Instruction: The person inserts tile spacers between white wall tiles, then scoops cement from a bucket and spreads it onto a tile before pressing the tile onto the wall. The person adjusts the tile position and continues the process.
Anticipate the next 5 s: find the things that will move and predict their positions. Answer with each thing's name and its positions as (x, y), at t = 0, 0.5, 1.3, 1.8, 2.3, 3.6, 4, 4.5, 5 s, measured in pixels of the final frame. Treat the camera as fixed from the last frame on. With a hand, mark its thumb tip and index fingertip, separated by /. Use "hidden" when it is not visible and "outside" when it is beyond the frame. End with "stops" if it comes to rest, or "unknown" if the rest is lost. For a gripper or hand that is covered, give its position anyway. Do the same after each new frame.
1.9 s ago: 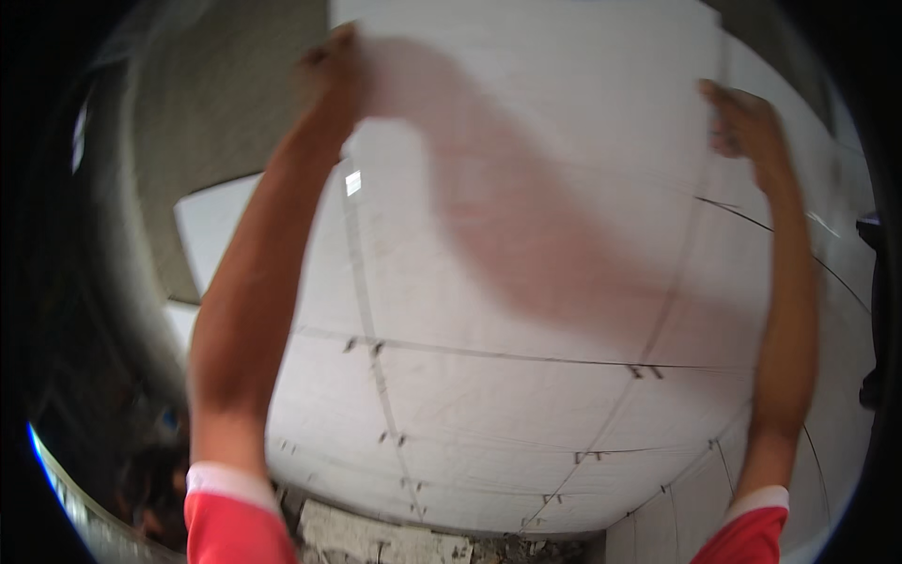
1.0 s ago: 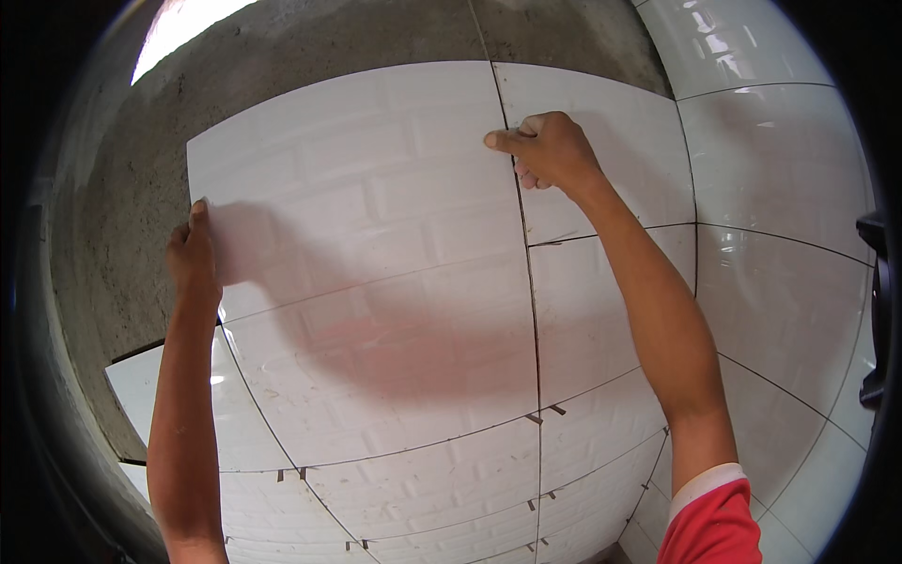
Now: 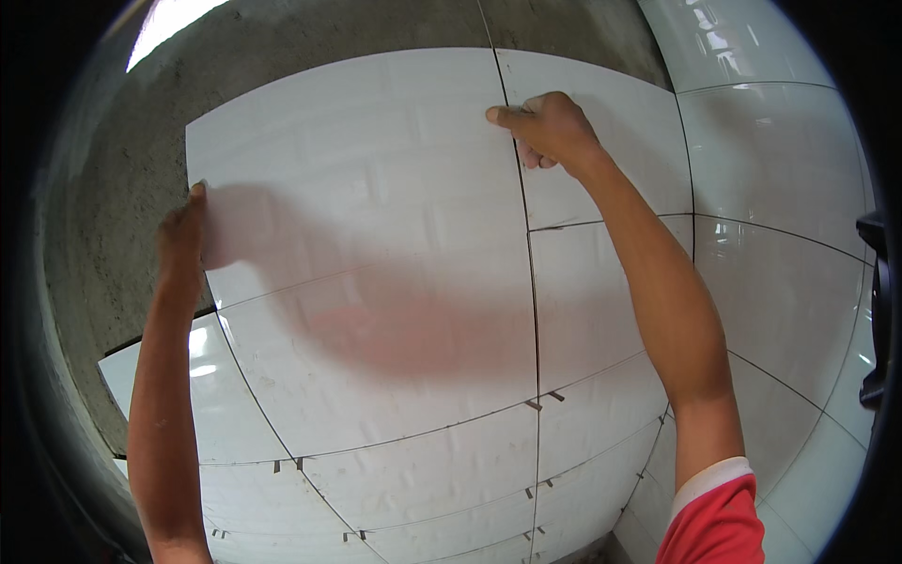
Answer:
white wall tile: (355, 161) (356, 162) (339, 176) (343, 176) (339, 142) (359, 138) (356, 146) (328, 155) (332, 155)
left hand: (201, 186)/(198, 212) (201, 180)/(201, 208) (213, 179)/(215, 210) (214, 180)/(214, 206) (226, 303)/(216, 299) (211, 309)/(212, 295) (210, 305)/(211, 295) (227, 305)/(222, 298) (228, 299)/(229, 292)
right hand: (490, 119)/(527, 145) (490, 122)/(526, 134) (498, 141)/(527, 126) (496, 138)/(526, 127) (436, 141)/(435, 136) (441, 41)/(444, 38) (447, 39)/(456, 39) (465, 39)/(476, 32) (470, 45)/(483, 35)

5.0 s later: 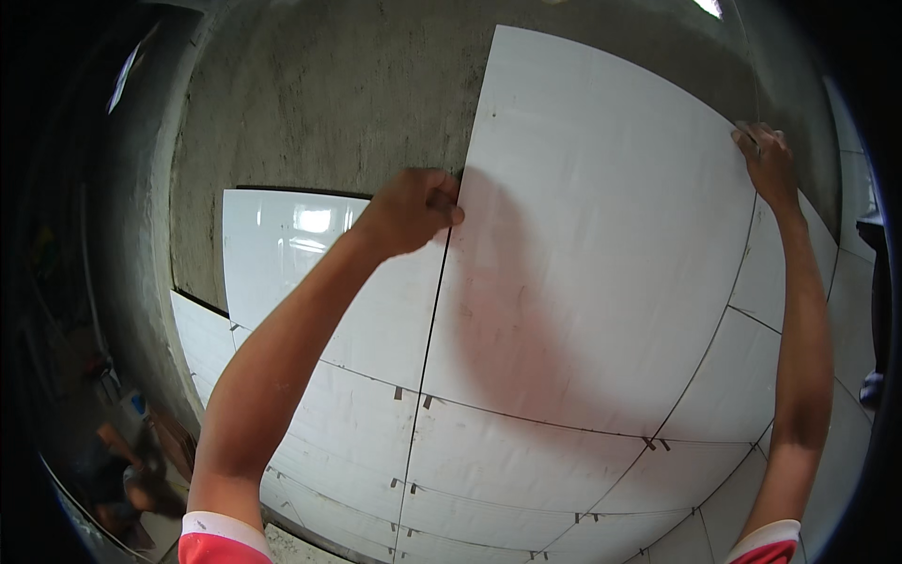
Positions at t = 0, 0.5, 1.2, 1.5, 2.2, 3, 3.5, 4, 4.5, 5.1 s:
white wall tile: (615, 152) (619, 154) (617, 155) (624, 150) (629, 145) (627, 117) stops
left hand: (454, 213)/(453, 207) (454, 207)/(453, 199) (442, 212)/(438, 204) (441, 215)/(434, 205) (426, 208)/(430, 199) (445, 222)/(450, 188) outside outside outside outside
right hand: (736, 131)/(743, 125) (737, 131)/(743, 120) (725, 144)/(726, 134) (674, 170)/(679, 137) (678, 179)/(684, 149) outside unknown

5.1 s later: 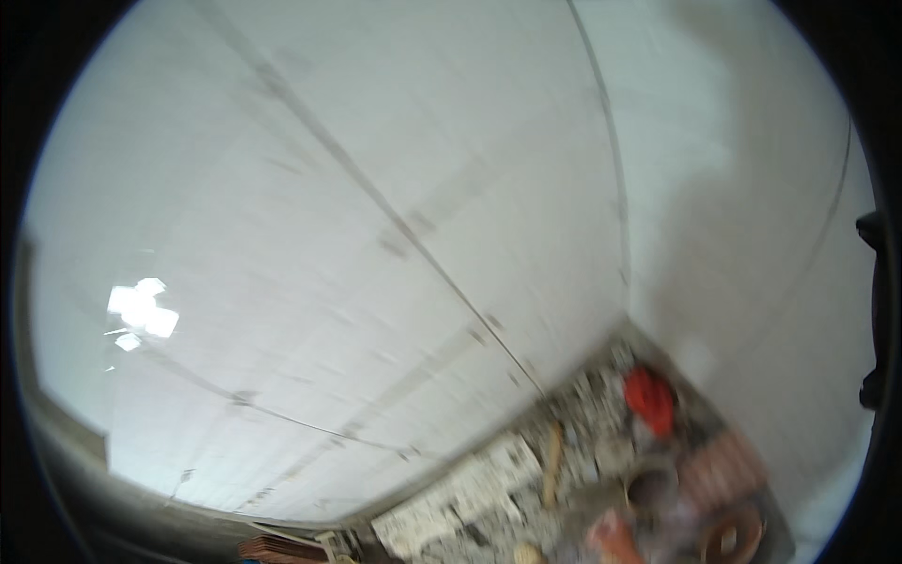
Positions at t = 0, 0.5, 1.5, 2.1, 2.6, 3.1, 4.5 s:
left hand: outside (526, 540)/(541, 521) (526, 542)/(535, 553) (524, 556)/(532, 554) outside outside (313, 496)/(333, 497)
right hand: (596, 529)/(600, 523) (534, 514)/(535, 503) (532, 561)/(529, 554) outside outside outside/(523, 557) (312, 486)/(323, 489)

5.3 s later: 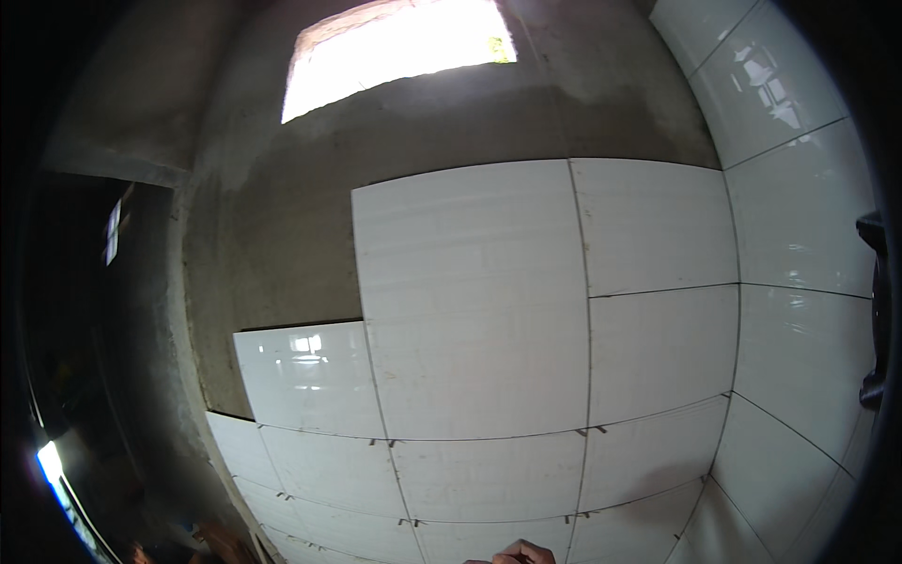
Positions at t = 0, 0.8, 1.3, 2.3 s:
left hand: outside (482, 512)/(460, 477) (486, 509)/(457, 469) (451, 480)/(446, 454)
right hand: (499, 557)/(500, 563) (489, 135)/(495, 137) (376, 144)/(380, 141) (610, 206)/(614, 206)

